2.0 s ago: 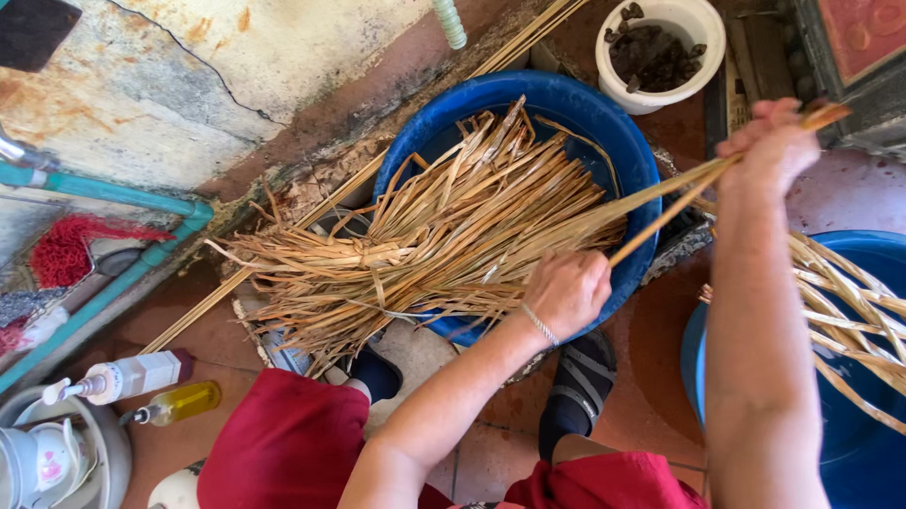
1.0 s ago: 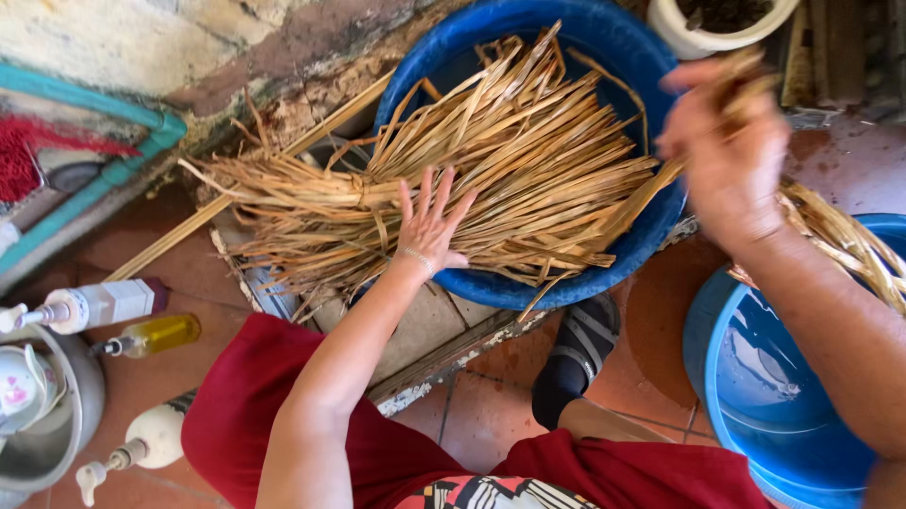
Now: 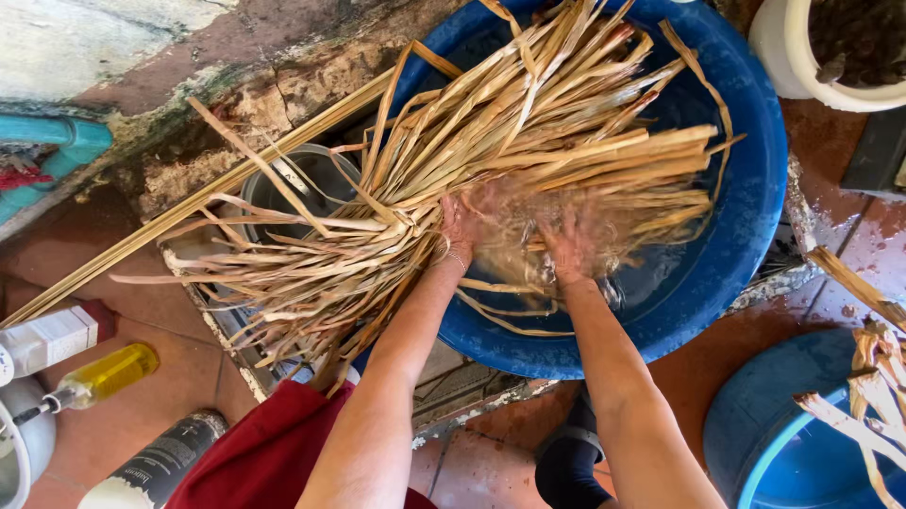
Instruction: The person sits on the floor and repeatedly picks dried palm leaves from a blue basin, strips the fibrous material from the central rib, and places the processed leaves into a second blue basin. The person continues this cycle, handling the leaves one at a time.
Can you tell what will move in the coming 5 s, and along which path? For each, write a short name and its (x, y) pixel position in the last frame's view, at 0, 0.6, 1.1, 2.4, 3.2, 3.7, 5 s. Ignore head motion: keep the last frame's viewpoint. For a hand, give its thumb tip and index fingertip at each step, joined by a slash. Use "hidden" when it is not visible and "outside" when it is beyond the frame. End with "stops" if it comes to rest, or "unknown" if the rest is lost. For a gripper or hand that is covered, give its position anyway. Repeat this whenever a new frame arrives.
small bunch of dried palm leaves: (531, 219) (562, 202) outside outside outside hidden hidden
gathered bunch of dried palm leaves: hidden hidden hidden hidden hidden (617, 260) (794, 316)
left hand: (479, 230)/(495, 197) (525, 269)/(530, 210) (765, 272)/(756, 244) (874, 350)/(840, 338) (556, 251)/(559, 244) (588, 272)/(584, 269) (796, 331)/(768, 330)
right hand: (546, 225)/(559, 196) (619, 175)/(627, 178) unknown

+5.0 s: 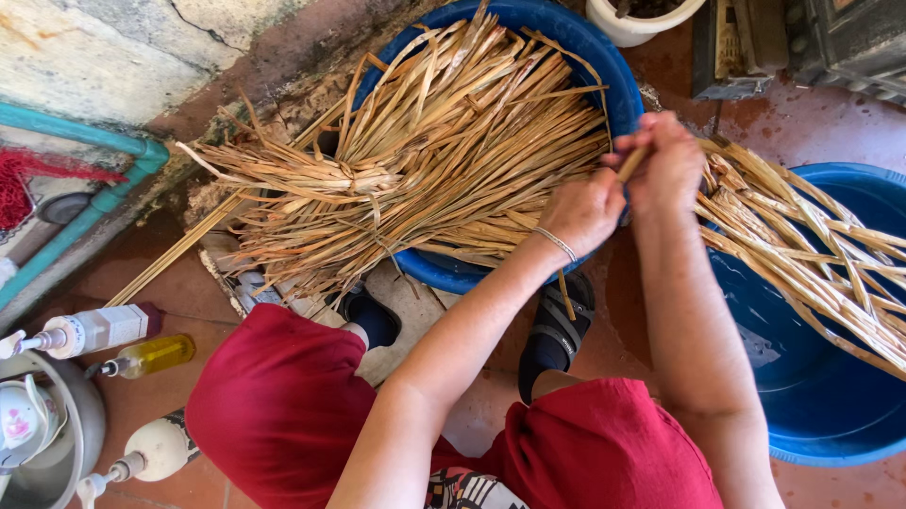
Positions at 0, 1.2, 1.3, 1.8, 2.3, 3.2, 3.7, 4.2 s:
gathered bunch of dried palm leaves: (616, 177) (606, 217) (604, 222) (560, 222) (581, 184) (647, 199) (660, 199) (619, 223)
left hand: (616, 183)/(607, 192) (505, 223)/(505, 202) (512, 223)/(509, 213) (521, 253)/(514, 252) (589, 171)/(586, 177) (578, 263)/(567, 260) (485, 284)/(479, 288) (496, 221)/(499, 209)
right hand: (667, 118)/(647, 123) (696, 105)/(693, 122) (673, 128)/(674, 126) (627, 156)/(607, 148) (608, 139)/(590, 146) (865, 104)/(833, 98) (880, 84)/(845, 86) (708, 122)/(685, 125)

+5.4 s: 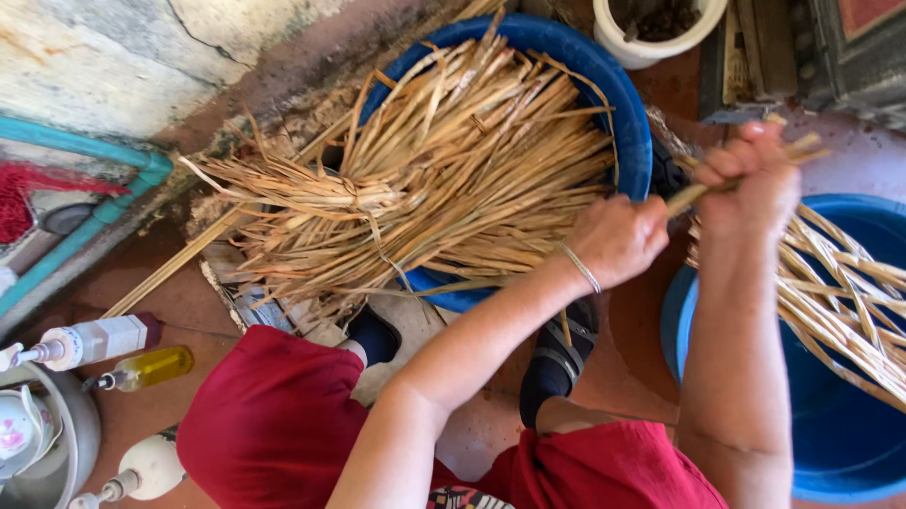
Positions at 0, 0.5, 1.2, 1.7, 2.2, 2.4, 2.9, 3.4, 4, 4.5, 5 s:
gathered bunch of dried palm leaves: (677, 202) (681, 229) (673, 223) (608, 269) (616, 230) (604, 221) (609, 198) (639, 190) (671, 205) (689, 219) (681, 218)
left hand: (663, 223)/(650, 221) (577, 293)/(568, 293) (472, 252)/(478, 244) (497, 226)/(495, 222) (517, 264)/(518, 256) (563, 218)/(573, 223) (604, 184)/(600, 202) (634, 196)/(625, 226) (611, 261)/(602, 288) (535, 331)/(525, 353) (479, 306)/(472, 313)
right hand: (773, 125)/(754, 136) outside/(882, 145) (836, 102)/(793, 113) (628, 182)/(611, 188) (655, 159)/(640, 161) (617, 167)/(602, 163) (628, 143)/(605, 146) (704, 99)/(685, 114) (821, 86)/(801, 85) unknown

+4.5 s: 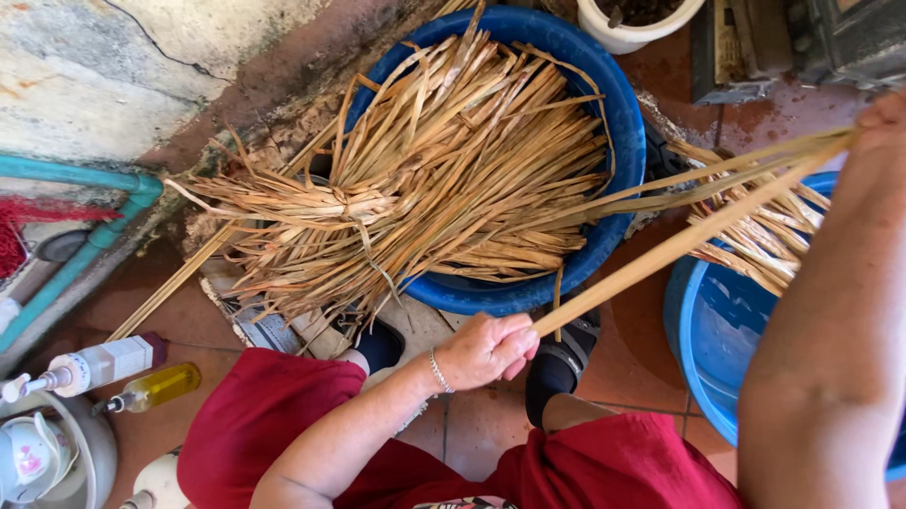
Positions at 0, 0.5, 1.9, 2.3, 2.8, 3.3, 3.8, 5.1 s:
gathered bunch of dried palm leaves: (687, 212) (680, 208) (581, 224) (591, 207) (610, 182) (656, 183) (658, 199) (596, 208)
left hand: (531, 333)/(522, 355) (477, 305)/(471, 312) (545, 242)/(552, 232) (582, 187)/(577, 189) (592, 220)/(588, 230) (531, 297)/(524, 305) (472, 220)/(475, 214) (591, 168)/(594, 178)

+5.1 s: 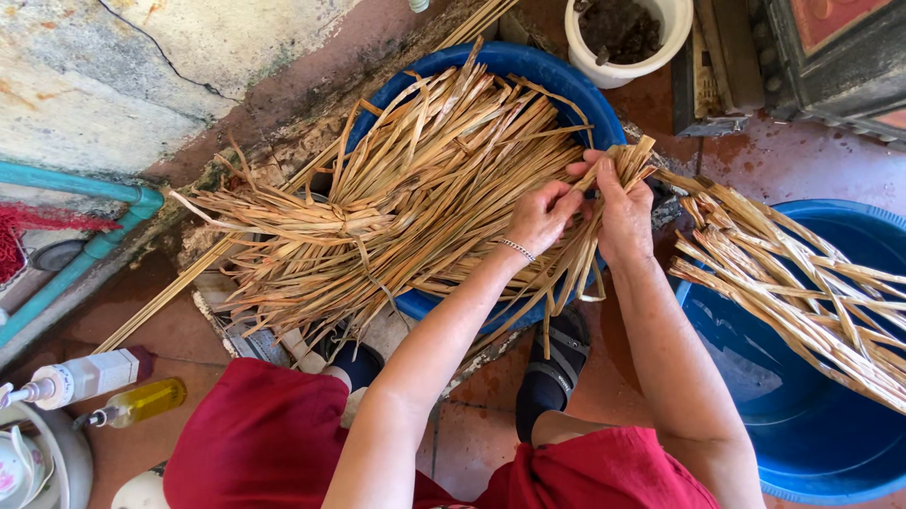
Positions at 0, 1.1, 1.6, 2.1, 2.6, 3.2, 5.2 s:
gathered bunch of dried palm leaves: (583, 233) (634, 208) (653, 211) (618, 237) (587, 259) (575, 234) (551, 117)
left hand: (579, 196)/(581, 205) (561, 283)/(553, 289) (511, 322)/(497, 330) (484, 244)/(484, 233) (522, 230)/(517, 236) (568, 203)/(569, 206) (451, 205)/(441, 179)
right hand: (602, 162)/(586, 160) (774, 107)/(764, 101) (866, 103)/(850, 103) (692, 136)/(672, 144) (612, 182)/(599, 185) (586, 167)/(574, 172) outside

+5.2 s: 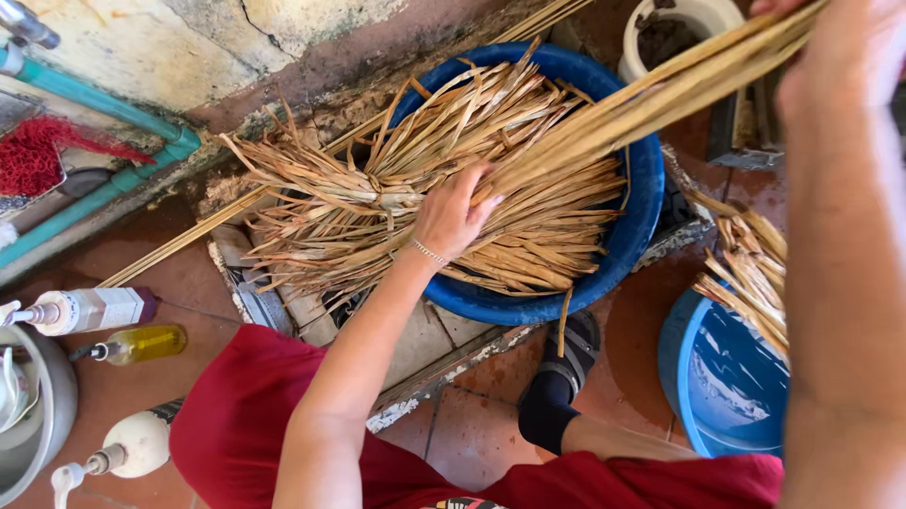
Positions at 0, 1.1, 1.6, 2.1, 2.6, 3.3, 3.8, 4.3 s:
gathered bunch of dried palm leaves: (609, 124) (524, 232) (557, 163) (631, 122) (570, 99) (826, 303) (847, 330) (834, 332)
left hand: (492, 199)/(486, 172) (486, 266)/(482, 234) (575, 236)/(546, 166) (615, 169)/(598, 146) outside/(551, 33) (715, 223)/(717, 229) (675, 286)/(673, 255) (511, 238)/(514, 236)
right hand: outside (568, 226)/(574, 212) (554, 156)/(549, 171) (644, 138)/(649, 84) (556, 204)/(557, 180) outside (836, 260)/(844, 234) (668, 99)/(658, 92)

